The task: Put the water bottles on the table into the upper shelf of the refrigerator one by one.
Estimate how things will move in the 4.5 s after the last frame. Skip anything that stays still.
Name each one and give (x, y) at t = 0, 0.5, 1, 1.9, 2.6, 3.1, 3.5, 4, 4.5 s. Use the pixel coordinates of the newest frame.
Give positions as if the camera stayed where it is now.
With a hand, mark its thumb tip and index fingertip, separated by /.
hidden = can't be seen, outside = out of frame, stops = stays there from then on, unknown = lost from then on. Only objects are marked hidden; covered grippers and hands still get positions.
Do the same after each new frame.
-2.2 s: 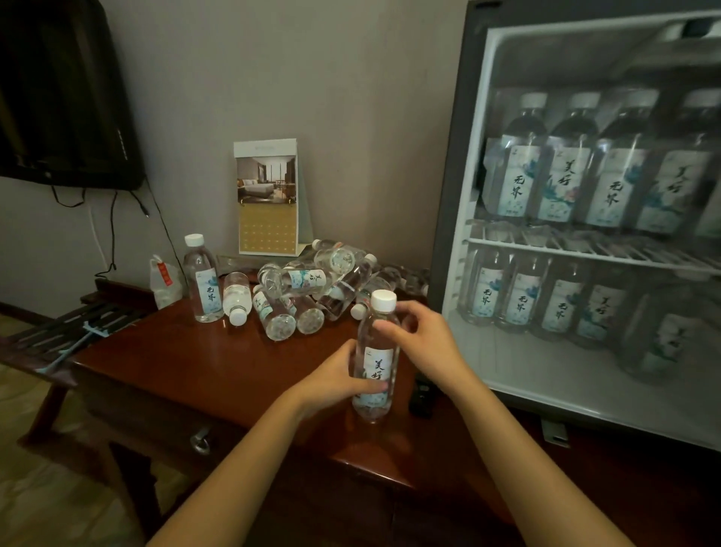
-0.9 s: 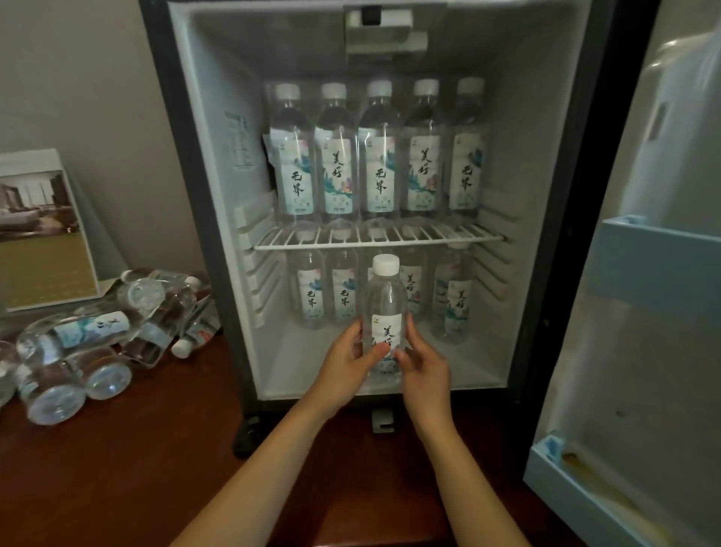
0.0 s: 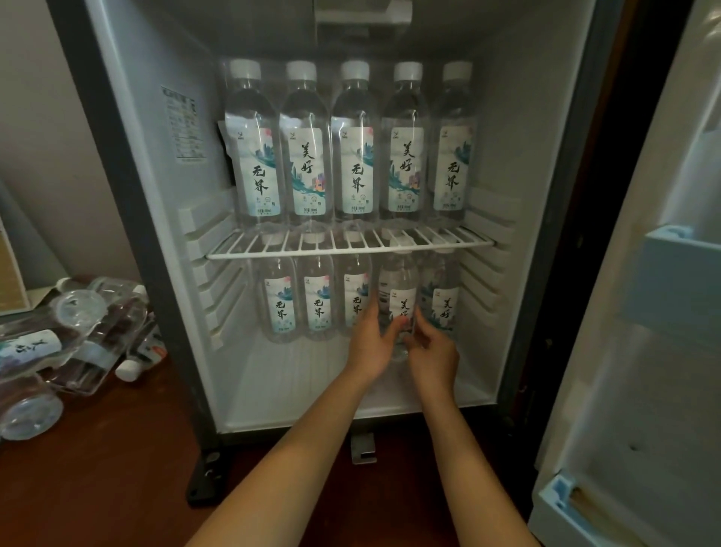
clear water bottle with white cap: (22, 408) (22, 408) (22, 408) (22, 408) outside outside (65, 486) (113, 454) (322, 352)
left hand: (404, 314)/(391, 286) (382, 332)/(381, 303) (263, 398)/(279, 384) outside outside outside (46, 491)/(14, 471) (138, 507)/(24, 407) (337, 398)/(304, 319)
right hand: (408, 335)/(416, 303) (410, 339)/(415, 311) (291, 366)/(277, 365) outside outside outside/(29, 459) outside/(89, 479) outside/(118, 437) (299, 411)/(327, 350)

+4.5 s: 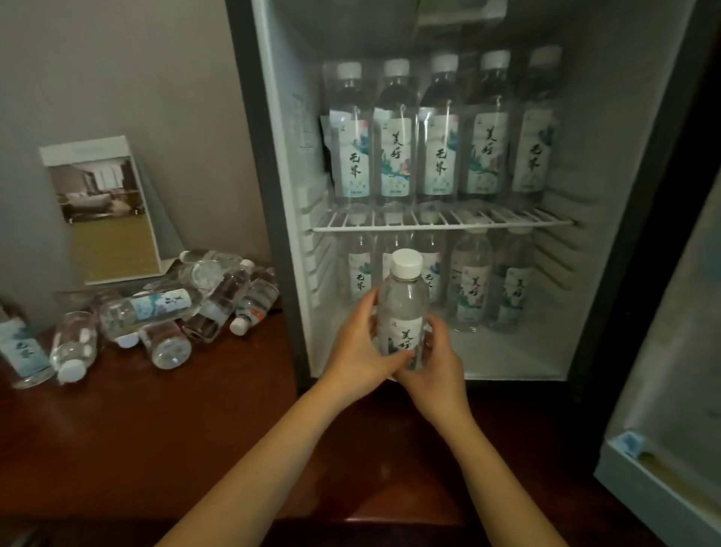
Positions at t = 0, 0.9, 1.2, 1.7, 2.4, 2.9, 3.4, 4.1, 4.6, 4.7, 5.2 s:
clear water bottle with white cap: (402, 316) (432, 278) stops
clear water bottle with white cap: (151, 307) (151, 307) (151, 307) (151, 307) (151, 307) (155, 306) (159, 310) (156, 357) (197, 341) (226, 342) (381, 312)
left hand: (416, 354)/(394, 282) (441, 298)/(429, 274) (440, 295)/(425, 271) (397, 314)/(396, 299) (199, 365)/(209, 358) (132, 313)/(118, 294) (158, 314)/(130, 308) (174, 390)/(140, 347) (222, 408)/(157, 311) (252, 413)/(184, 311) (394, 366)/(354, 281)
right hand: (382, 362)/(408, 313) (440, 308)/(443, 301) (444, 309)/(446, 302) (438, 308)/(436, 299) (239, 361)/(232, 366) (188, 354)/(189, 340) (171, 330)/(171, 324) (147, 367)/(170, 326) (195, 384)/(209, 305) (226, 392)/(237, 312) (377, 353)/(394, 298)

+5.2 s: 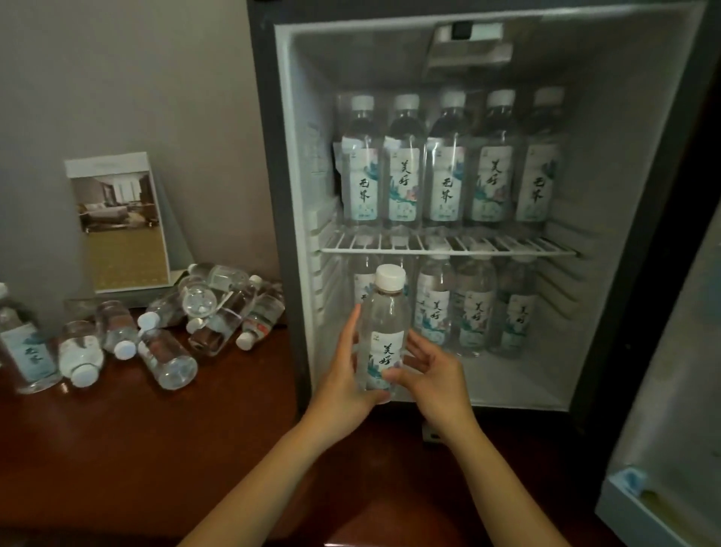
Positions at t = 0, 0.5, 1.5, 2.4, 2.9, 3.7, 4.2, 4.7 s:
clear water bottle with white cap: (384, 334) (396, 315) (397, 303) stops
clear water bottle with white cap: (167, 358) (167, 358) (167, 358) (167, 358) (159, 353) (194, 417) (236, 403) (281, 398)
left hand: (395, 388)/(359, 302) (406, 357)/(384, 294) (402, 355)/(377, 306) (182, 405)/(189, 391) (130, 398)/(132, 385) (172, 428)/(179, 410) (217, 412)/(217, 378) (282, 432)/(272, 373)
right hand: (379, 375)/(397, 321) (395, 343)/(407, 318) (402, 328)/(404, 330) (208, 360)/(209, 359) (152, 367)/(182, 351) (198, 416)/(222, 400) (235, 459)/(262, 393) (271, 460)/(293, 382)

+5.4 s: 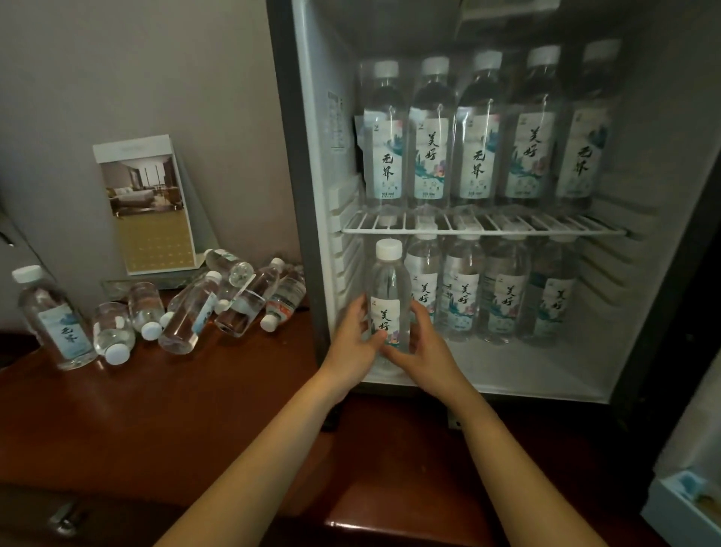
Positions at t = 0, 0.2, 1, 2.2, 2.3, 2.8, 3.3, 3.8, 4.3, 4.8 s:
clear water bottle with white cap: (388, 307) (384, 298) (382, 281) stops
clear water bottle with white cap: (190, 312) (190, 312) (190, 312) (190, 312) (190, 312) (192, 308) (184, 347) (163, 366) (213, 383) (364, 328)
left hand: (384, 330)/(374, 292) (384, 323)/(367, 288) (380, 302)/(369, 286) (193, 364)/(203, 353) (183, 353)/(188, 341) (197, 334)/(175, 315) (175, 357)/(157, 353) (177, 425)/(168, 383) (240, 432)/(220, 378) (385, 379)/(365, 336)
right hand: (374, 345)/(395, 296) (378, 338)/(393, 305) (394, 307)/(396, 315) (245, 343)/(240, 364) (232, 342)/(230, 360) (212, 349)/(216, 337) (194, 364)/(195, 356) (162, 383)/(169, 330) (222, 396)/(208, 359) (383, 353)/(382, 308)

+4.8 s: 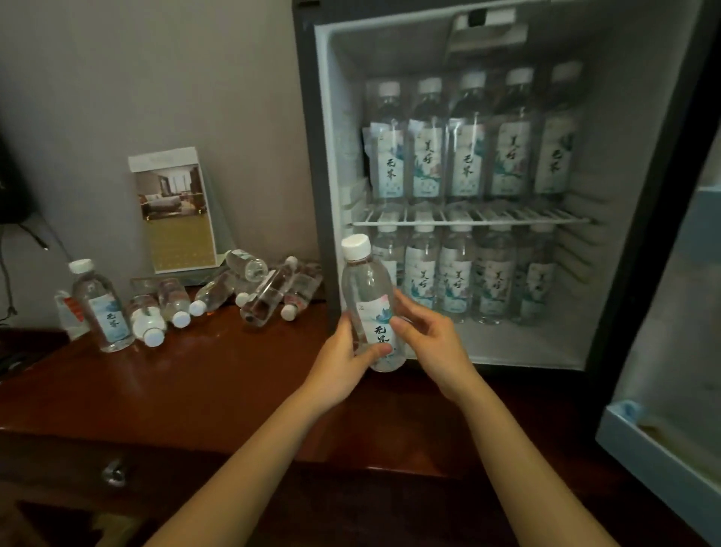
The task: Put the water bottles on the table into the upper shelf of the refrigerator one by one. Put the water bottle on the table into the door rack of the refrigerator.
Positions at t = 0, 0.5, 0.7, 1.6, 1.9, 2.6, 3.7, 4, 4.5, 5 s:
clear water bottle with white cap: (373, 303) (481, 290) (496, 295) (527, 229) (610, 72) outside outside outside stops
left hand: (390, 345)/(374, 311) (493, 324)/(477, 286) (501, 328)/(480, 290) (526, 273)/(526, 223) (623, 174)/(597, 109) outside outside outside (419, 213)/(441, 194) (203, 311)/(217, 300)
right hand: (389, 322)/(388, 285) (496, 306)/(501, 280) (508, 311)/(515, 286) (505, 259)/(553, 206) (564, 159)/(658, 41) outside outside outside (501, 156)/(501, 180) (253, 308)/(253, 308)

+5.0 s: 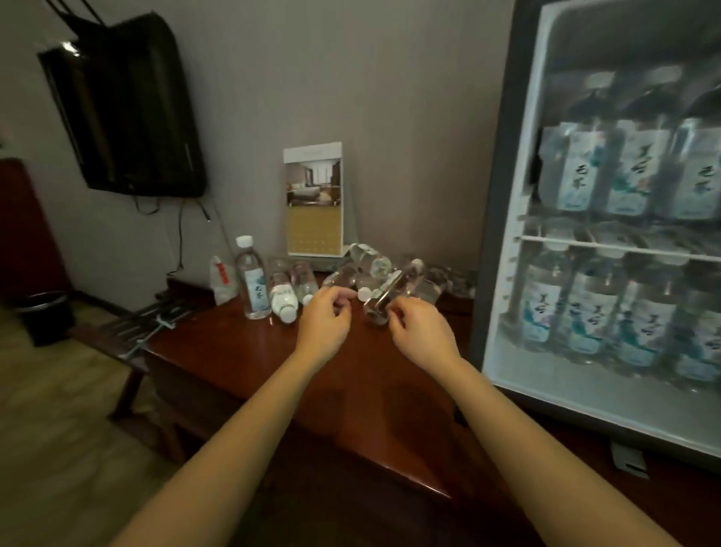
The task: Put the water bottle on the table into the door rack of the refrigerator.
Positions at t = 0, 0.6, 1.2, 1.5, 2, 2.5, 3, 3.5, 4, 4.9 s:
clear water bottle with white cap: (392, 289) (389, 287) (402, 302) (401, 326) (531, 290) hidden hidden hidden hidden hidden
left hand: (343, 303)/(356, 295) (374, 313)/(378, 297) (394, 351)/(386, 309) (392, 382)/(404, 315) (519, 344)/(513, 267) outside unknown
right hand: (390, 309)/(388, 309) (370, 291)/(408, 296) (373, 331)/(386, 312) (371, 363)/(392, 330) (521, 353)/(531, 280) unknown

